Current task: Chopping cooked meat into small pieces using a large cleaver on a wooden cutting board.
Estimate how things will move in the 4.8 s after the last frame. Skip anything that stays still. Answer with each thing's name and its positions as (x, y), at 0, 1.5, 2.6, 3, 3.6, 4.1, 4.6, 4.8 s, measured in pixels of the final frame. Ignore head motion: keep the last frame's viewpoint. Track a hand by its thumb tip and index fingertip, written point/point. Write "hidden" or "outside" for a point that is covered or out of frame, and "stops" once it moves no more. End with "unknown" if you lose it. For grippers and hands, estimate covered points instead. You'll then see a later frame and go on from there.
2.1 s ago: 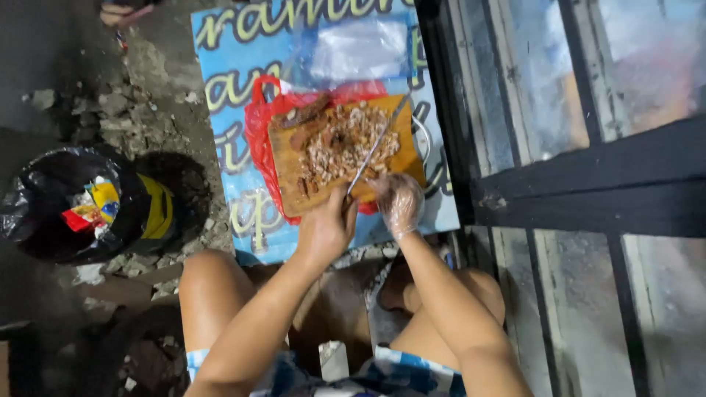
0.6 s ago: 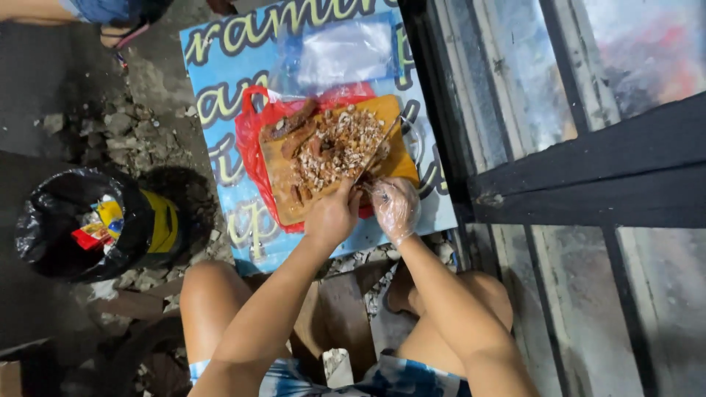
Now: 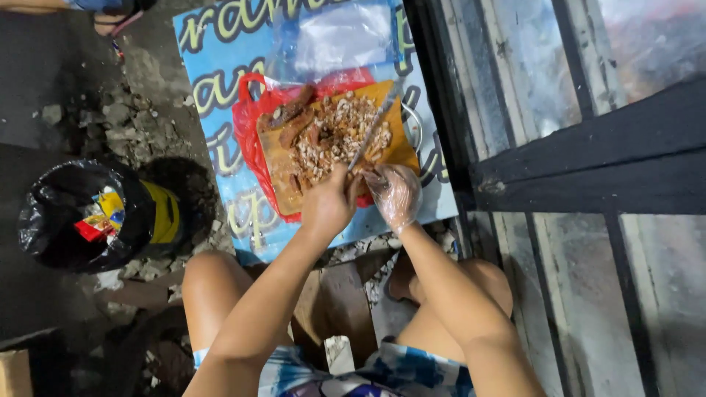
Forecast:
large metal cleaver: (375, 125) (379, 142) (382, 140) (377, 139) (377, 124) (397, 117) (348, 119) (354, 138)
left hand: (360, 184)/(350, 181) (361, 190)/(352, 184) (371, 188)/(360, 183) (361, 186)/(352, 180) (358, 184)/(349, 176) (372, 184)/(364, 176) (337, 184)/(327, 177) (342, 185)/(333, 178)
right hand: (367, 176)/(376, 170) (380, 174)/(380, 173) (384, 171)/(380, 175) (371, 179)/(379, 175) (374, 168)/(377, 173) (376, 179)/(384, 181) (370, 172)/(381, 168) (364, 171)/(375, 160)

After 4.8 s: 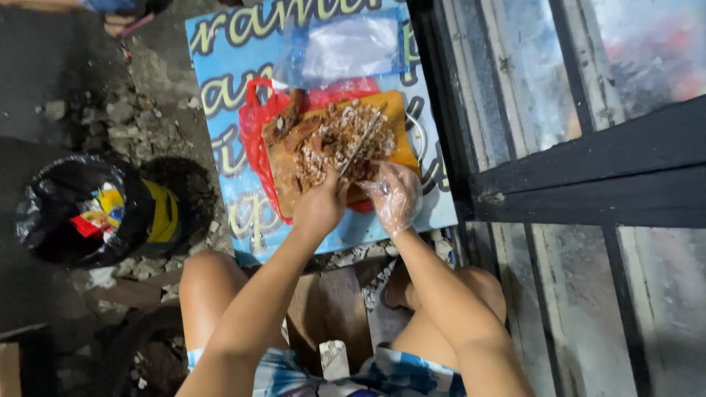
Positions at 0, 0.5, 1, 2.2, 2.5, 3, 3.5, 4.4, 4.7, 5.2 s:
large metal cleaver: (361, 143) (379, 149) (378, 127) (382, 132) (383, 145) (392, 140) (397, 135) (217, 177) (208, 180) (323, 186)
small piece of cooked meat: (366, 172) (371, 176) (368, 176) (371, 178) (373, 185) (376, 182) (378, 181) hidden hidden hidden
thin strip of cooked meat: (297, 183) (297, 183) (297, 183) (297, 183) (297, 183) (297, 183) (297, 183) (297, 183) (293, 184) (419, 163)
left hand: (347, 188)/(337, 182) (360, 186)/(354, 179) (358, 179)/(345, 174) (361, 179)/(353, 170) (369, 189)/(361, 182) (371, 187)/(363, 179) (375, 182)/(369, 171) (224, 222)/(226, 222) (220, 226)/(219, 226) (304, 230)/(300, 223)
right hand: (368, 176)/(380, 166) (379, 177)/(382, 174) (366, 180)/(378, 175) (377, 186)/(379, 180) (382, 180)/(382, 184) (386, 181)/(385, 181) (390, 184)/(386, 182) (299, 204)/(303, 201) (273, 188)/(280, 190) (402, 167)/(407, 163)

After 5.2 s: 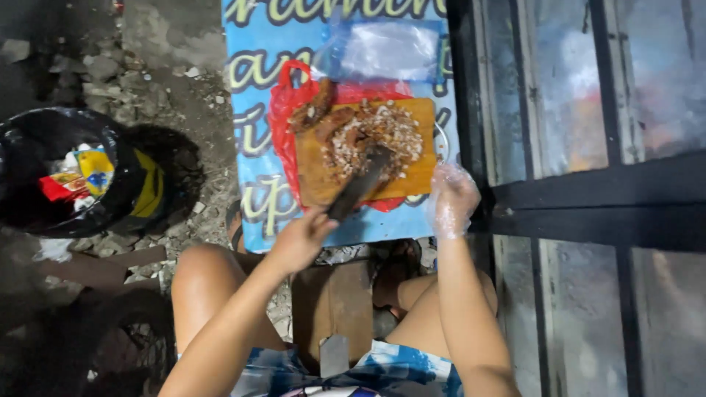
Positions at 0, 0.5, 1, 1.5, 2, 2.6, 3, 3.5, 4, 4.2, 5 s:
large metal cleaver: (361, 181) (413, 162) (447, 133) (446, 146) (443, 146) (259, 125) (236, 116) (344, 160) (387, 158) (393, 160) (421, 147)
pile of chopped meat: (373, 138) (373, 138) (373, 138) (373, 138) (373, 138) (373, 138) (373, 138) (373, 138) (373, 138) (365, 141) (400, 143)
thin strip of cooked meat: (439, 171) (408, 183) (403, 172) (407, 179) (408, 185) hidden hidden hidden hidden hidden hidden
short brown piece of cooked meat: (350, 137) (350, 137) (350, 137) (350, 137) (350, 137) (349, 140) (365, 132) (440, 146) (405, 169) (404, 168) (399, 178)
left hand: (338, 223)/(330, 216) (389, 202)/(381, 190) (420, 186)/(410, 177) (421, 187)/(410, 178) (418, 187)/(408, 178) (269, 186)/(267, 184) (247, 175)/(243, 174) (326, 205)/(320, 202) (369, 197)/(358, 190) (377, 201)/(365, 195) (405, 189)/(394, 183)
right hand: (431, 173)/(438, 170) (413, 186)/(417, 187) (424, 180)/(425, 180) (424, 180)/(424, 181) (429, 182)/(426, 182) (344, 158)/(357, 142) (355, 141)/(362, 136) (424, 159)/(432, 158) (417, 176)/(425, 170) (406, 183)/(419, 170) (411, 171)/(415, 178)

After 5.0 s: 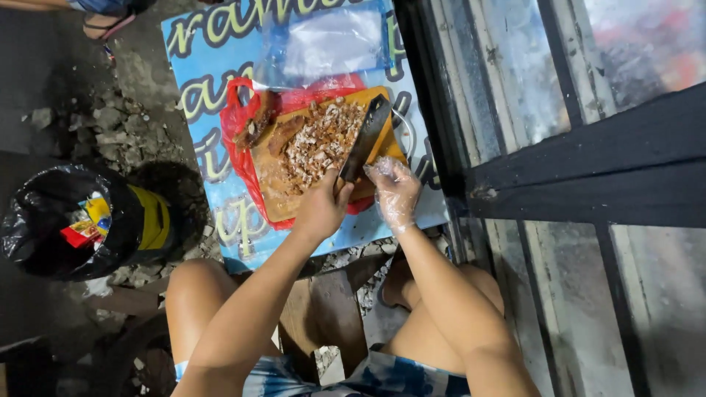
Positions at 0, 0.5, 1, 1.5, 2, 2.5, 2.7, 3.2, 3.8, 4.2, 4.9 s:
large metal cleaver: (365, 138) (373, 131) (367, 138) (376, 139) (369, 127) (379, 132) (369, 125) (372, 131) (370, 132) (365, 118) (371, 121)

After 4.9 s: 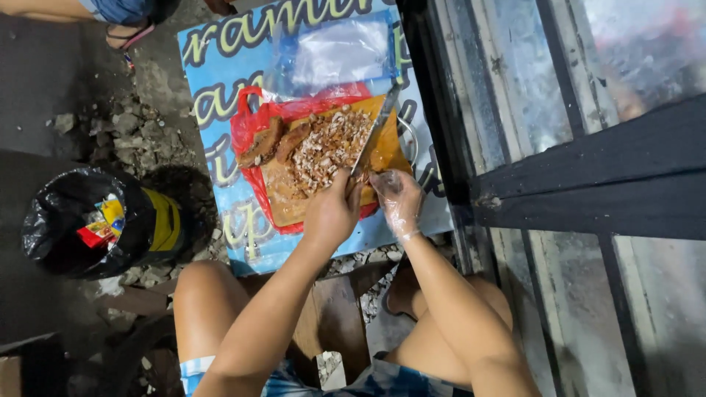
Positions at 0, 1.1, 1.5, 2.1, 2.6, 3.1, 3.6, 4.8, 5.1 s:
large metal cleaver: (375, 130) (163, 178) (162, 173) (178, 164) (283, 174) (346, 171) (355, 166) (371, 144) (342, 156)
large chunk of cooked meat: (261, 143) (233, 147) (226, 140) (294, 122) stops
left hand: (365, 189)/(356, 182) (184, 219)/(186, 219) (181, 213)/(181, 215) (193, 207)/(189, 206) (279, 231)/(276, 225) (326, 227)/(322, 214) (336, 221)/(331, 208) (351, 188)/(345, 181) (338, 210)/(332, 199)
right hand: (367, 176)/(378, 174) (242, 173)/(235, 153) (215, 162)/(227, 146) (337, 128)/(351, 107) (371, 182)/(378, 176) (373, 185)/(382, 183) (373, 184)/(381, 177) (370, 183)/(379, 179) (365, 183)/(374, 181)

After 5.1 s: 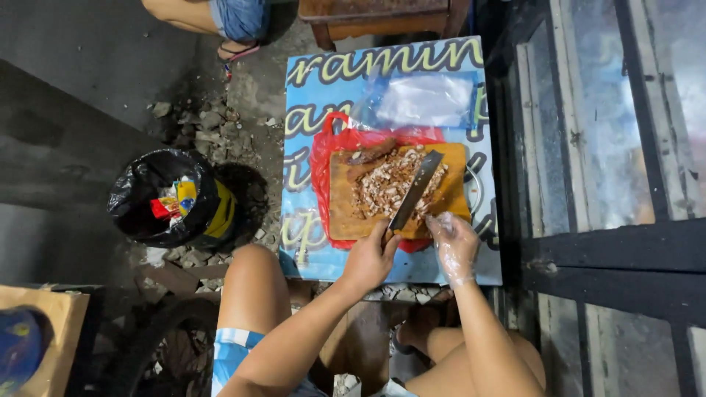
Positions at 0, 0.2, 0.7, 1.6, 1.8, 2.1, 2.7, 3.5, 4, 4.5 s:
large metal cleaver: (416, 190) (412, 195) (425, 199) (418, 203) (414, 210) (417, 240) (437, 207) (412, 212) (419, 200) (431, 200)
short brown piece of cooked meat: (426, 216) (427, 218) (426, 223) (446, 208) (446, 206) (460, 211) (459, 216) (437, 214) (429, 218) (435, 218)
left hand: (402, 238)/(396, 227) (398, 241)/(393, 234) (410, 243)/(402, 234) (400, 252)/(395, 246) (391, 259)/(389, 262) (395, 278)/(392, 280) (423, 251)/(420, 244) (385, 252)/(383, 238) (398, 237)/(396, 224) (399, 241)/(398, 229)
right hand: (426, 219)/(435, 220) (425, 222)/(436, 218) (425, 230)/(433, 224) (459, 215)/(460, 208) (460, 211)/(459, 208) (470, 217)/(468, 222) (466, 224)/(470, 212) (441, 222)/(445, 214) (435, 224)/(438, 222) (437, 225)/(445, 221)

